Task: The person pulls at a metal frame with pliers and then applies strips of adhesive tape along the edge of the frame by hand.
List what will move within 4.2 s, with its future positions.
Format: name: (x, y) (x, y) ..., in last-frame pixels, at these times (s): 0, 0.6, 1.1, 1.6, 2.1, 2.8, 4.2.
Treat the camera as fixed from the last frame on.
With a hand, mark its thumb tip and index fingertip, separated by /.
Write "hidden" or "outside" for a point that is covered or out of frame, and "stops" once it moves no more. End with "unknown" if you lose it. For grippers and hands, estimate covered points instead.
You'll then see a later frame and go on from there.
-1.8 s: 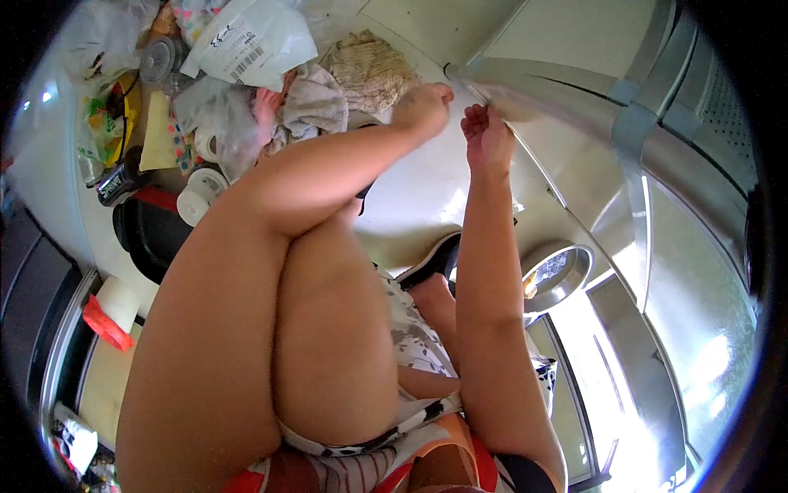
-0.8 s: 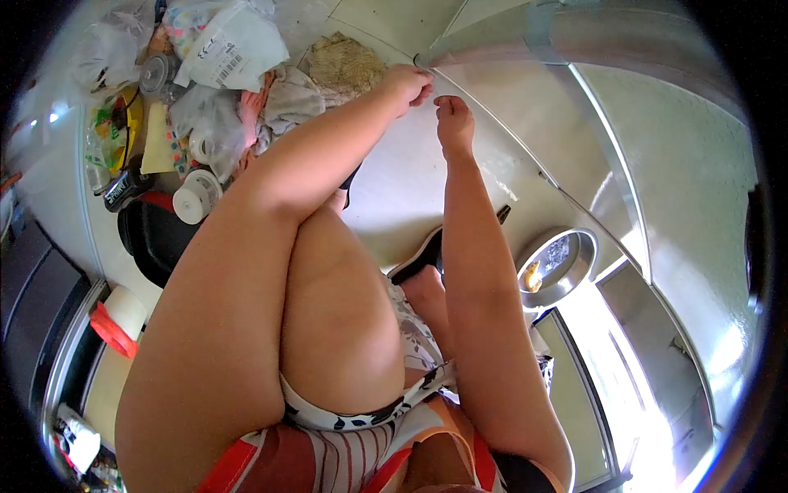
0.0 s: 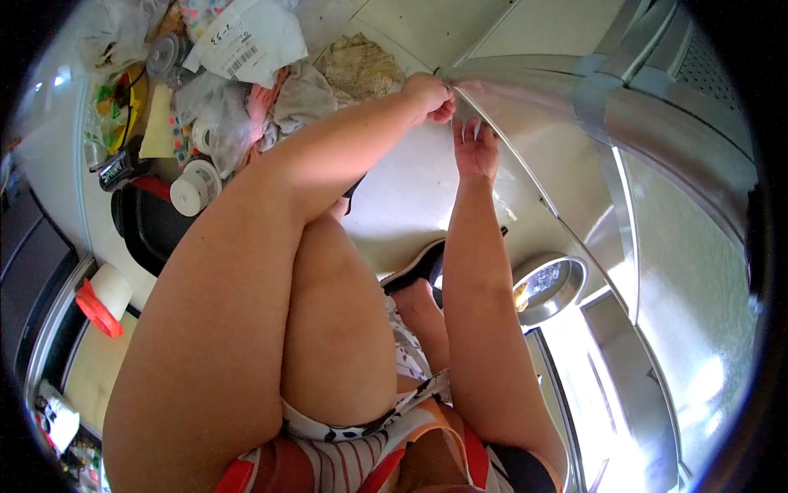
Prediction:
strip of clear adhesive tape: (464, 107) (469, 116) (470, 120) (471, 122) (467, 114) (460, 104) (446, 81)
left hand: (452, 93)/(452, 100) (450, 94)/(449, 101) (453, 97)/(451, 103) (453, 98)/(451, 104) (460, 100)/(458, 105) (444, 86)/(447, 70) (441, 65)/(450, 59)
right hand: (487, 128)/(495, 122) (514, 156)/(513, 146) (515, 158)/(514, 149) (519, 162)/(518, 155) (477, 131)/(474, 126) (471, 117)/(465, 118) (462, 84)/(459, 80)

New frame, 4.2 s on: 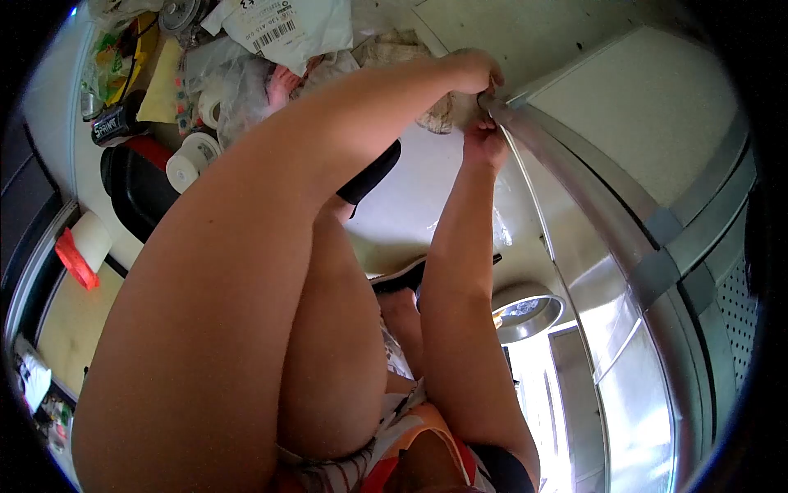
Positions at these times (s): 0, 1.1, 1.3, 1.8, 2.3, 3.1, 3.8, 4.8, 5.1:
strip of clear adhesive tape: (489, 108) (483, 112) (481, 106) (470, 116) (489, 125) (492, 126) (493, 132) (483, 110) (484, 108)
left hand: (490, 92)/(500, 87) (494, 88)/(491, 85) (484, 93)/(481, 90) (467, 119)/(461, 122) (484, 121)/(472, 115) (490, 120)/(485, 120) (476, 104)/(472, 102) (480, 74)/(477, 70) (492, 71)/(486, 69)
right hand: (504, 116)/(502, 110) (483, 129)/(478, 123) (489, 116)/(481, 111) (483, 113)/(479, 112) (494, 141)/(492, 136) (509, 146)/(507, 139) (495, 161)/(502, 154) (493, 121)/(494, 112) (490, 120)/(490, 112)

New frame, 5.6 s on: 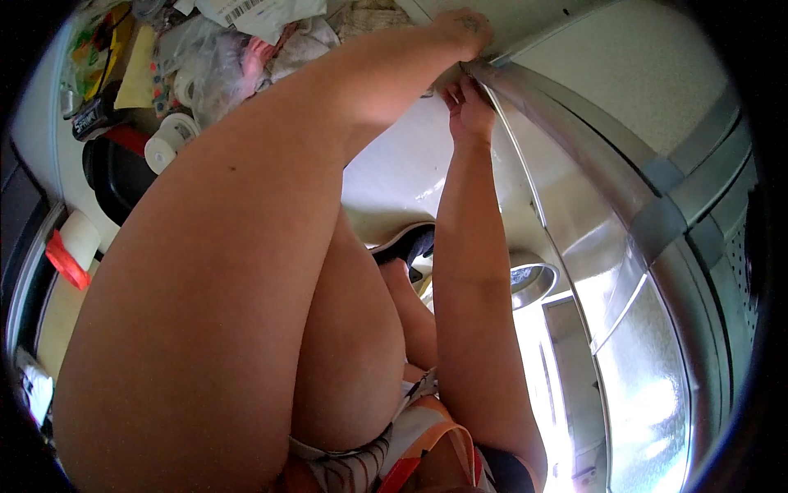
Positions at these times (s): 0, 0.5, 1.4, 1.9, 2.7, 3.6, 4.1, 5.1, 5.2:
strip of clear adhesive tape: (465, 71) (466, 80) (473, 103) (486, 110) (487, 114) (476, 110) (483, 124) (456, 197) (454, 191)
left hand: (480, 39)/(478, 36) (463, 70)/(458, 68) (476, 83)/(474, 90) (479, 87)/(482, 94) (482, 97)/(482, 104) (455, 88)/(458, 99) (448, 46)/(439, 40) (467, 170)/(455, 171) (458, 174)/(450, 177)
right hand: (463, 78)/(465, 72) (462, 94)/(463, 95) (507, 135)/(513, 129) (508, 136)/(507, 127) (507, 134)/(504, 127) (503, 140)/(502, 130) (492, 161)/(489, 160) (469, 235)/(467, 237) (468, 236)/(466, 237)

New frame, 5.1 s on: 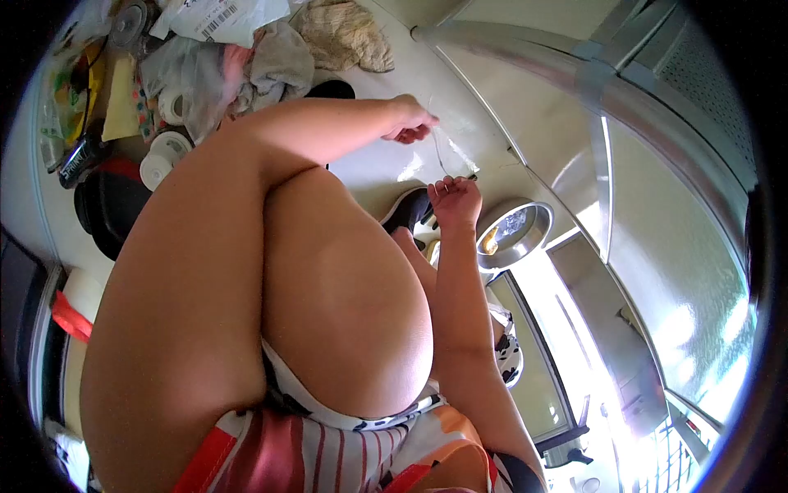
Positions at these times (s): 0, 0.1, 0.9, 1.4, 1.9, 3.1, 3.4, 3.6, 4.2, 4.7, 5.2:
strip of clear adhesive tape: (438, 150) (434, 145) (431, 88) (445, 57) (436, 52) (437, 60) (435, 64) (440, 62) (445, 70) (444, 70) (440, 64)
left hand: (442, 124)/(431, 128) (435, 129)/(429, 134) (393, 45)/(396, 53) (426, 26)/(417, 23) (437, 18)/(430, 17) (433, 50)/(434, 51) (433, 60)/(432, 59) (445, 59)/(442, 60) (440, 59)/(440, 63) (447, 66)/(450, 61) (435, 67)/(440, 62)
right hand: (459, 182)/(458, 183) (458, 183)/(457, 184) (457, 111)/(455, 111) (448, 89)/(452, 79) (423, 71)/(438, 64) (441, 58)/(435, 53) (440, 68)/(433, 65) (436, 72)/(427, 73) (455, 77)/(454, 81) (445, 76)/(446, 78) (436, 63)/(439, 59)

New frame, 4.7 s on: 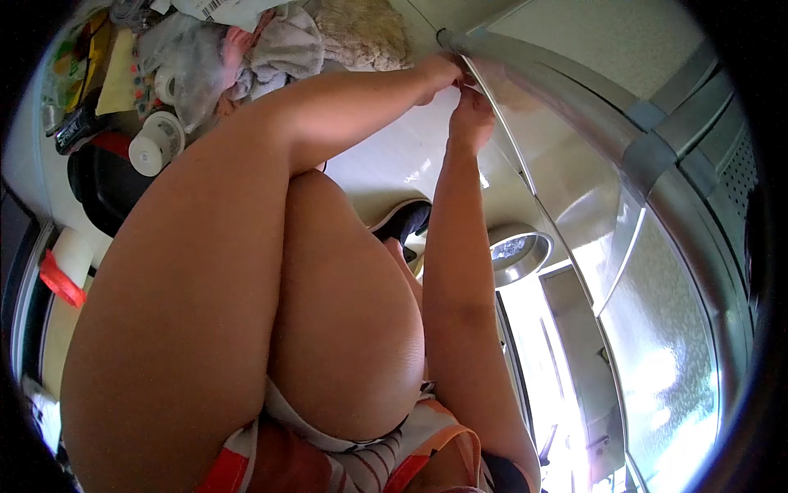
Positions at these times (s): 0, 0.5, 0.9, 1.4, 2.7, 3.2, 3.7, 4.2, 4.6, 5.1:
strip of clear adhesive tape: (465, 83) (463, 76) (462, 78) (466, 75) (457, 77) (467, 82) (460, 70) (458, 66) (450, 65) (450, 57)
left hand: (470, 78)/(474, 73) (456, 77)/(462, 72) (457, 73)/(455, 72) (461, 64)/(450, 68) (449, 67)/(446, 70) (449, 78)/(446, 76) (442, 80)/(441, 77) (435, 71)/(436, 73) (429, 57)/(432, 57) (425, 31)/(423, 29)
right hand: (465, 89)/(466, 91) (459, 73)/(462, 69) (470, 79)/(470, 74) (465, 87)/(459, 92) (472, 99)/(461, 91) (474, 87)/(470, 82) (474, 84)/(472, 78) (467, 76)/(471, 67) (468, 85)/(459, 77) (478, 92)/(473, 82)

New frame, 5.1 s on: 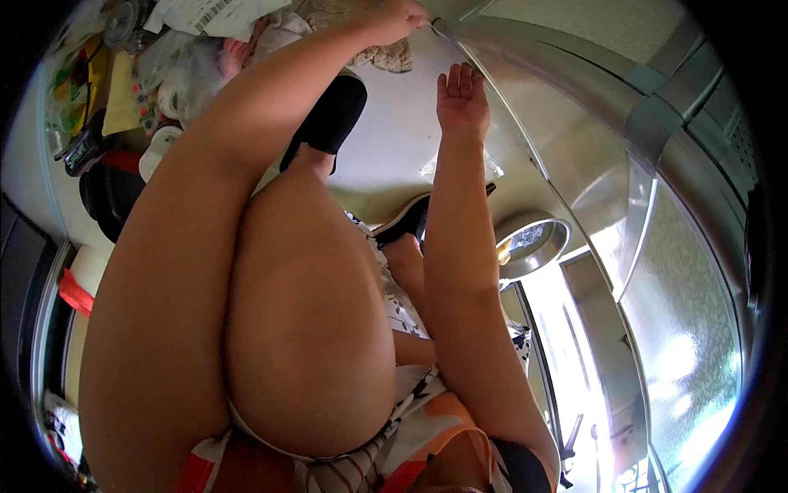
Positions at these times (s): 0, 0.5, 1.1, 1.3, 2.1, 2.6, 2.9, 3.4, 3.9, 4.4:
strip of clear adhesive tape: (448, 47) (423, 43) (443, 50) (453, 49) (455, 54) (460, 58) (467, 62) (471, 70) stops
left hand: (420, 23)/(418, 21) (414, 45)/(413, 45) (441, 45)/(438, 51) (442, 46)/(434, 49) (430, 43)/(429, 39) (455, 56)/(454, 57) (466, 60)/(467, 55) (472, 64)/(473, 61) (467, 62)/(462, 65) (470, 65)/(469, 65)
right hand: (480, 80)/(475, 70) (440, 41)/(435, 39) (434, 55)/(426, 50) (472, 74)/(470, 61) (481, 83)/(476, 73) (483, 81)/(476, 68) (481, 75)/(475, 64) (477, 80)/(469, 74) (470, 82)/(466, 79) (469, 82)/(468, 82)

